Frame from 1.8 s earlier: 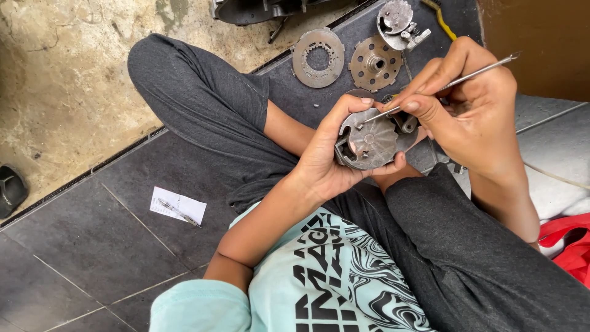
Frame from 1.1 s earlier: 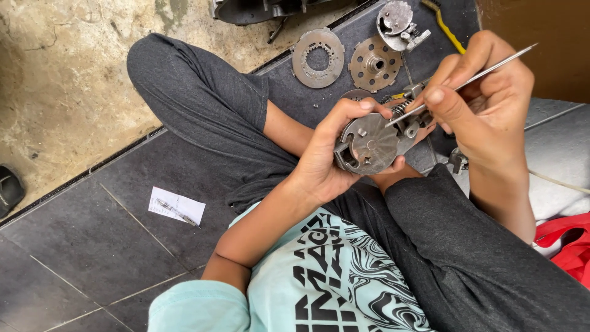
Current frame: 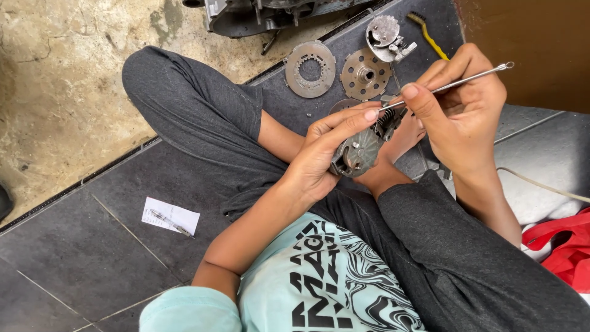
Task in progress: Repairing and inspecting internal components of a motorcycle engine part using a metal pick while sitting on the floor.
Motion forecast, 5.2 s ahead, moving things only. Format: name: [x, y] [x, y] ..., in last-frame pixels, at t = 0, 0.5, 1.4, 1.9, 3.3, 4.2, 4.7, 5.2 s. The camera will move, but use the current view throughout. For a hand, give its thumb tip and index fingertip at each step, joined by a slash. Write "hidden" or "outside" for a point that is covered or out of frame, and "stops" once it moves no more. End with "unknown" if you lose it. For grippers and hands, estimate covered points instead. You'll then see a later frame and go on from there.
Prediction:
round metal engine assembly with coil spring: [363, 144] [352, 135] [443, 243] hidden [406, 172] [398, 157] [395, 154] [392, 155]
thin metal pick: [444, 88] [444, 90] [511, 107] [552, 117] [476, 192] [498, 172] [499, 177] [475, 178]
left hand: [366, 118]/[379, 112] [330, 93]/[366, 105] [412, 212]/[449, 226] [433, 219]/[476, 231] [389, 141]/[427, 139] [394, 144]/[412, 127] [399, 150]/[407, 131] [375, 128]/[408, 122]
right hand: [405, 90]/[436, 90] [418, 85]/[449, 85] outside/[578, 160] outside/[548, 121] [455, 199]/[437, 177] [451, 167]/[452, 175] [438, 162]/[455, 166] [408, 160]/[434, 164]

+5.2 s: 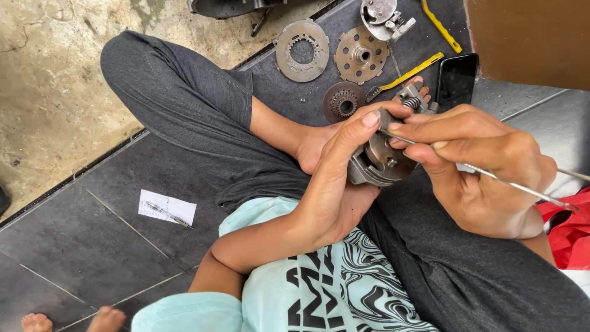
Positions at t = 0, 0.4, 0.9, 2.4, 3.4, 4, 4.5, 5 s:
round metal engine assembly with coil spring: [388, 146] [386, 149] [396, 155] [399, 158] [393, 152] [385, 153] [384, 158] [394, 164]
thin metal pick: [478, 170] [469, 166] [487, 136] [494, 159] [487, 194] [493, 137] [474, 109] [471, 107]
left hand: [369, 118]/[405, 109] [360, 113]/[402, 115] [360, 119]/[398, 111] [366, 122]/[417, 128] [379, 147]/[407, 128] [397, 166]/[410, 150] [390, 155]/[378, 106] [395, 151]/[393, 111]
right hand: [406, 151]/[434, 155] [411, 149]/[423, 147] [454, 133]/[470, 128] [470, 144]/[471, 148] [426, 168]/[449, 181] [439, 145]/[476, 129] [436, 131]/[452, 123] [438, 150]/[451, 122]

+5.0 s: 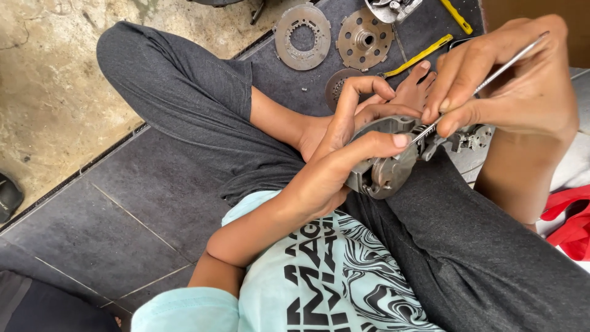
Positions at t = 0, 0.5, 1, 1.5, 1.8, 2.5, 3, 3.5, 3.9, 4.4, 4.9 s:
round metal engine assembly with coil spring: [392, 155] [394, 148] [388, 145] [386, 138] [387, 142] [394, 163] [389, 152] [373, 147] [373, 144] [367, 144] [364, 141]
thin metal pick: [477, 90] [457, 87] [483, 120] [470, 166] [476, 145] [473, 102] [481, 86] [485, 67] [509, 50] [462, 59] [465, 57]
left hand: [392, 140]/[391, 97] [372, 113]/[389, 88] [360, 104]/[396, 90] [360, 104]/[393, 85] [359, 108]/[378, 119] [383, 130]/[388, 144] [367, 120]/[405, 116] [373, 142]/[401, 85] [363, 134]/[396, 88] [348, 126]/[388, 77] [346, 124]/[385, 79]
right hand: [441, 139]/[454, 107] [428, 104]/[452, 97] [433, 112]/[456, 112] [410, 132]/[436, 151] [429, 132]/[425, 140] [428, 119]/[453, 111] [453, 96]/[468, 93] [445, 63]/[472, 66] [473, 40]/[502, 47] [438, 68]/[458, 57] [437, 56]/[462, 53]

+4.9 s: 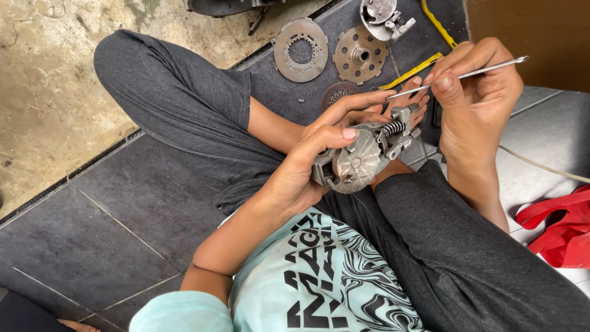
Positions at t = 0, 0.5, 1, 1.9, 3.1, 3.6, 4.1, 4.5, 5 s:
round metal engine assembly with coil spring: [364, 153] [364, 151] [369, 154] [363, 149] [367, 142] [373, 153] [378, 163] [380, 164] [374, 156]
thin metal pick: [457, 78] [481, 80] [464, 75] [464, 121] [438, 156] [448, 132] [451, 112] [430, 107] [474, 94]
left hand: [349, 137]/[384, 96] [351, 133]/[386, 89] [354, 137]/[390, 96] [337, 122]/[384, 101] [348, 114]/[375, 100] [358, 124]/[391, 113] [372, 143]/[395, 130] [373, 141]/[396, 134] [366, 143]/[396, 104]
right hand: [432, 76]/[454, 75] [460, 67]/[478, 78] [448, 62]/[463, 74] [438, 117]/[462, 105] [388, 141]/[395, 146] [418, 133]/[440, 125] [416, 126]/[435, 118] [411, 117]/[425, 113] [450, 92]/[472, 87]

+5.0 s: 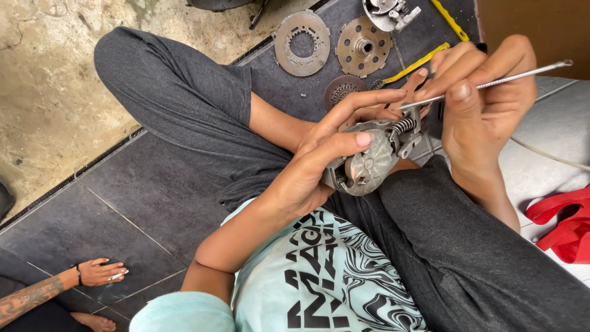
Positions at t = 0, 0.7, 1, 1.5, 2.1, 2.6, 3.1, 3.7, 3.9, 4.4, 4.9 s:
round metal engine assembly with coil spring: [374, 153] [369, 147] [373, 145] [366, 136] [368, 138] [378, 157] [370, 150] [379, 150] [381, 148] [380, 152] [394, 175]
thin metal pick: [482, 86] [491, 118] [464, 136] [458, 146] [460, 130] [446, 109] [444, 153] [471, 155] [476, 140] [534, 95] [488, 161]
left hand: [365, 140]/[398, 98] [347, 118]/[391, 80] [352, 107]/[388, 95] [354, 112]/[362, 87] [357, 123]/[354, 91] [360, 132]/[369, 102] [347, 125]/[363, 104] [360, 128]/[369, 96] [362, 128]/[368, 98] [355, 126]/[376, 98] [366, 137]/[410, 112]
right hand: [456, 84]/[480, 78] [475, 123]/[498, 103] [422, 142]/[442, 131] [400, 126]/[403, 136] [403, 123]/[427, 130] [404, 128]/[435, 120] [390, 156]/[423, 158] [423, 140]/[427, 160] [418, 130]/[407, 139] [548, 97]/[543, 76] [558, 180]/[534, 176]

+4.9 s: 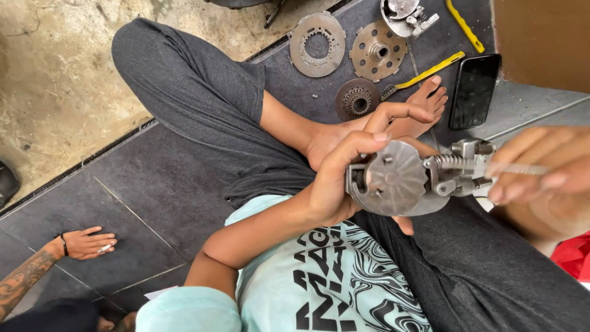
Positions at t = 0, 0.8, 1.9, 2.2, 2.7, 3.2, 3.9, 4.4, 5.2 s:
round metal engine assembly with coil spring: [408, 177] [402, 189] [404, 172] [408, 162] [403, 169] [401, 173] [408, 179] [410, 181] [408, 171]
thin metal pick: [502, 168] [496, 209] [494, 198] [488, 199] [480, 213] [472, 212] [494, 222] [491, 217] [498, 201]
left hand: [382, 138]/[426, 115] [396, 159]/[428, 113] [391, 136]/[420, 99] [389, 127]/[433, 106] [389, 135]/[457, 106] [373, 139]/[411, 146] [387, 140]/[464, 135] [395, 150]/[463, 133] [382, 142]/[448, 115]
right hand: [574, 189]/[551, 184] [528, 236]/[497, 222] [465, 206]/[452, 192] [439, 205]/[436, 172] [437, 223]/[434, 195] [431, 221]/[432, 192] [459, 229]/[450, 192] [484, 252]/[460, 209] [496, 225]/[457, 199]

